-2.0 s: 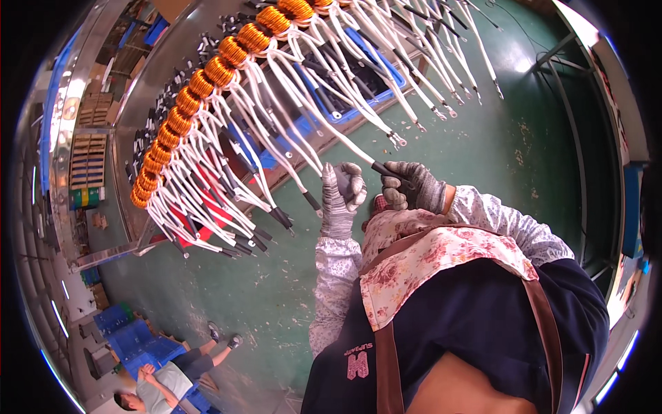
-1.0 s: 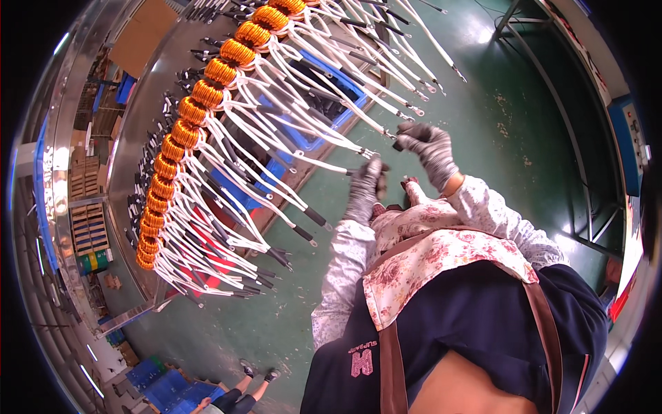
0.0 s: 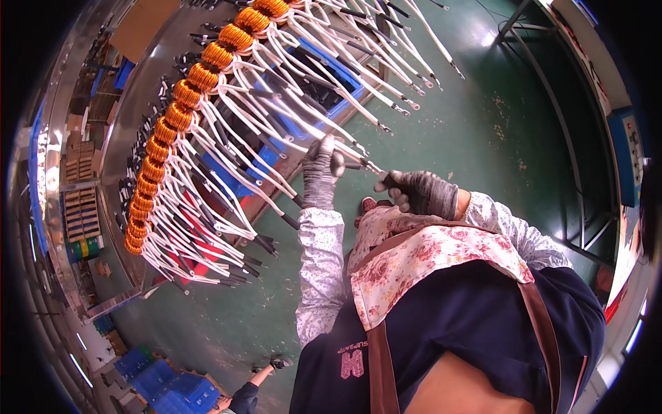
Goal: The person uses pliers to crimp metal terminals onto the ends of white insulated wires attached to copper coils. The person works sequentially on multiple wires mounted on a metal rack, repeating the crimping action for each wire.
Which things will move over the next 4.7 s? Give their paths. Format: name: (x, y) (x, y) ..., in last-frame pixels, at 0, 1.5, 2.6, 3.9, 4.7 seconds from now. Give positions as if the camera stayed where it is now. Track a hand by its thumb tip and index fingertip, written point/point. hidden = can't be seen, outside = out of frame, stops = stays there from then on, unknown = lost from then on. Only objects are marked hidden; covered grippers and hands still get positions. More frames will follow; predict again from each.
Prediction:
white wire pair with ring terminal: (339, 147) (336, 149) (328, 138) (342, 117) (342, 117)
white wire pair with ring terminal: (337, 129) (337, 129) (337, 129) (363, 137) (364, 128)
black heat-shrink sleeve: (385, 178) (365, 163) (354, 153) hidden hidden
black heat-shrink sleeve: hidden hidden hidden (406, 168) (382, 148)
left hand: (327, 137)/(335, 142) (322, 142)/(333, 146) (301, 157)/(328, 149) (347, 121)/(360, 125) (344, 121)/(359, 126)
right hand: (392, 172)/(381, 187) (363, 160)/(361, 174) (350, 173)/(350, 157) (410, 173)/(406, 165) (383, 141)/(376, 162)

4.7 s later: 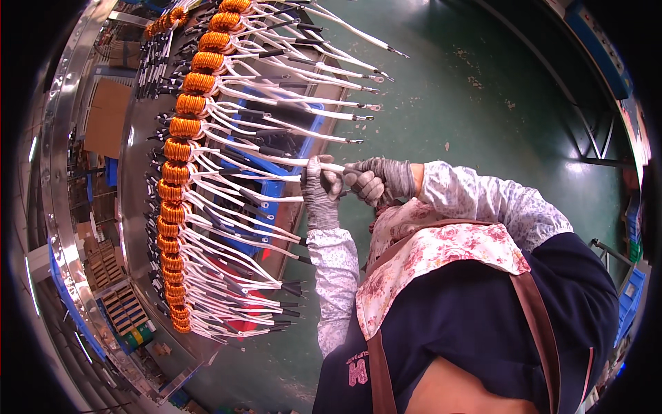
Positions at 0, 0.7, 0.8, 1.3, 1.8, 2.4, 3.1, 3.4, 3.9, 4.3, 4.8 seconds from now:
white wire pair with ring terminal: (325, 166) (317, 164) (316, 155) (311, 130) (311, 130) hidden hidden hidden hidden hidden hidden
white wire pair with ring terminal: (326, 138) (326, 138) (326, 138) (326, 138) (339, 142) (324, 155) (328, 153) (328, 153) (331, 155) (329, 159) (319, 159)
bunch of black sleeves: hidden (318, 205) (327, 206) hidden hidden hidden hidden hidden hidden hidden (321, 176)
black heat-shrink sleeve: hidden hidden hidden (391, 140) (394, 145) hidden hidden (362, 151) (361, 150) (356, 152) (347, 156)
left hand: (310, 160)/(326, 158) (291, 193)/(318, 176) (298, 194)/(321, 174) (331, 155)/(340, 160) (320, 131)/(337, 134) (306, 146)/(325, 147) (311, 145)/(328, 145) (316, 143)/(333, 143) (316, 142)/(333, 143) (314, 145)/(330, 146) (299, 160)/(321, 148)
right hand: (351, 165)/(352, 187) (348, 175)/(350, 184) (350, 182)/(347, 167) (391, 121)/(389, 124) (400, 138)/(393, 148) (356, 152)/(359, 161) (356, 142)/(367, 167) (359, 143)/(366, 163) (360, 148)/(368, 163) (357, 147)/(373, 170) (351, 152)/(364, 164)

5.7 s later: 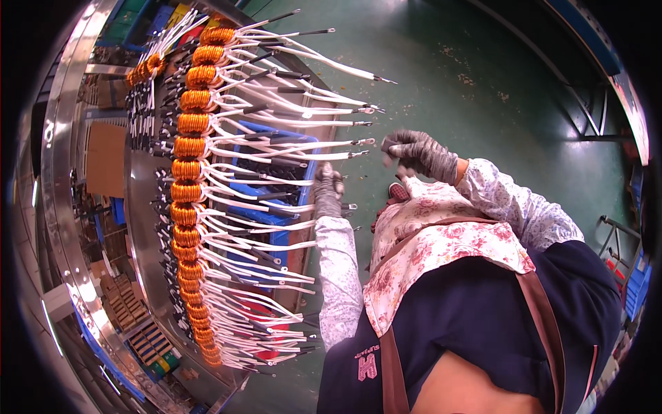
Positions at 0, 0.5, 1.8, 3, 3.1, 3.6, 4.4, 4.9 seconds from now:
white wire pair with ring terminal: (308, 182) (344, 167) (335, 181) (311, 185) (311, 185) hidden hidden hidden
white wire pair with ring terminal: (333, 144) (333, 144) (333, 144) (325, 156) (322, 157) (349, 143) stops
black heat-shrink sleeve: (391, 155) (394, 168) (355, 191) hidden hidden hidden hidden hidden
black heat-shrink sleeve: hidden hidden hidden (380, 143) (400, 140) (403, 144) (373, 154) (372, 154)
left hand: (328, 164)/(335, 168) (323, 163)/(336, 161) (323, 176)/(338, 176) (329, 164)/(344, 157) (327, 160)/(343, 159) (323, 143)/(333, 141) (328, 152)/(339, 147) (329, 149)/(339, 143)
right hand: (393, 148)/(385, 148) (402, 164)/(395, 174) (346, 174)/(357, 200) (378, 130)/(373, 128) (393, 126)/(386, 128) (402, 134)/(401, 148) (375, 151)/(379, 167) (379, 161)/(385, 156)

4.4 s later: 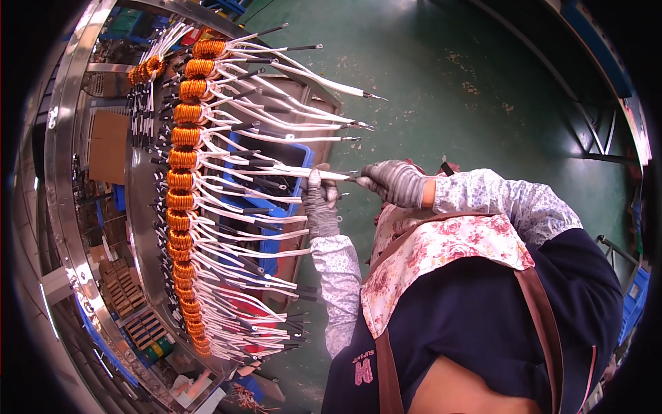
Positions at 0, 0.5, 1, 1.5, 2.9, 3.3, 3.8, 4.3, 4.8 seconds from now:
white wire pair with ring terminal: (329, 175) (327, 173) (323, 171) (327, 171) (322, 174) (322, 168) (296, 144) stops
white wire pair with ring terminal: (323, 139) (323, 139) (323, 139) (323, 139) (323, 139) (323, 139) (323, 139) (333, 136) (337, 144)
black heat-shrink sleeve: hidden hidden hidden hidden hidden hidden hidden (393, 133) (385, 150)
left hand: (312, 171)/(324, 165) (313, 169)/(324, 162) (314, 170)/(326, 165) (314, 169)/(327, 163) (313, 172)/(324, 168) (299, 195)/(319, 177) (345, 151)/(354, 144) (321, 140)/(329, 145) (318, 145)/(327, 139)
right hand: (356, 174)/(360, 190) (360, 184)/(368, 178) (358, 173)/(365, 191) (351, 172)/(354, 188) (345, 173)/(355, 183) (352, 182)/(354, 175) (361, 155)/(361, 151) (397, 127)/(391, 139) (394, 148)/(386, 152)

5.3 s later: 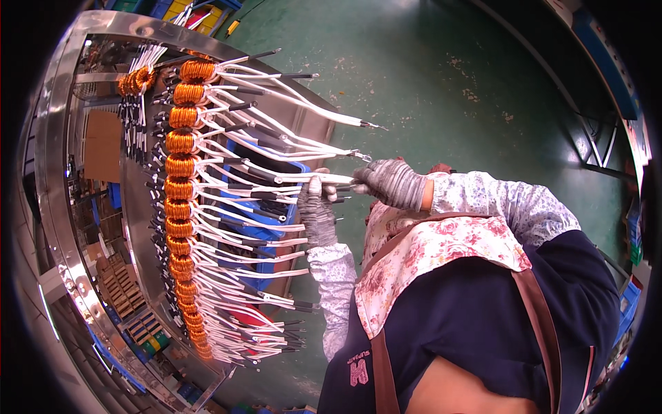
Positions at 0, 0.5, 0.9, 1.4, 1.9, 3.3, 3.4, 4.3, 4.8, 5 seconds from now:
white wire pair with ring terminal: (331, 178) (326, 179) (324, 180) (326, 175) (327, 172) (328, 173) (328, 175) (318, 179) (306, 182) (298, 187)
black heat-shrink sleeve: (358, 181) hidden hidden hidden hidden hidden (357, 181) (343, 186) (349, 189) (340, 185)
left hand: (312, 176)/(322, 169) (332, 174)/(337, 174) (337, 177)/(338, 175) (336, 175)/(341, 174) (337, 170)/(344, 169) (327, 169)/(330, 164) (327, 171)/(330, 167) (323, 177)/(328, 178) (307, 172)/(323, 158) (307, 165)/(315, 159)
right hand: (354, 184)/(359, 181) (355, 188)/(361, 191) (348, 183)/(354, 204) (354, 191)/(360, 182) (354, 167)/(358, 189) (349, 176)/(353, 192) (353, 190)/(363, 188) (349, 183)/(358, 199) (359, 192)/(370, 198) (376, 180)/(378, 183)

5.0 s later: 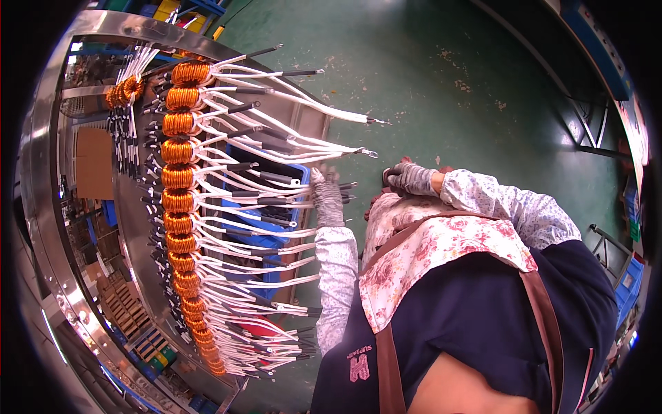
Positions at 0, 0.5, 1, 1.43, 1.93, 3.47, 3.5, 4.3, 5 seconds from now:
white wire pair with ring terminal: (323, 156) (337, 181) (337, 173) (335, 174) (336, 170) (328, 172) (331, 171) (327, 177) hidden
black heat-shrink sleeve: hidden (386, 183) (394, 175) (367, 174) (363, 172) hidden hidden (353, 181) hidden
left hand: (309, 168)/(316, 161) (317, 173)/(325, 171) (329, 168)/(332, 164) (324, 168)/(329, 162) (330, 165)/(338, 161) (318, 172)/(324, 167) (318, 171)/(325, 166) (318, 173)/(329, 168) (328, 311)/(321, 299)
right hand: (382, 178)/(384, 181) (387, 174)/(387, 186) (397, 169)/(395, 189) (373, 163)/(370, 180) (362, 169)/(367, 184) (350, 175)/(350, 184) (348, 176)/(348, 184) (360, 170)/(374, 183) (393, 185)/(393, 193)

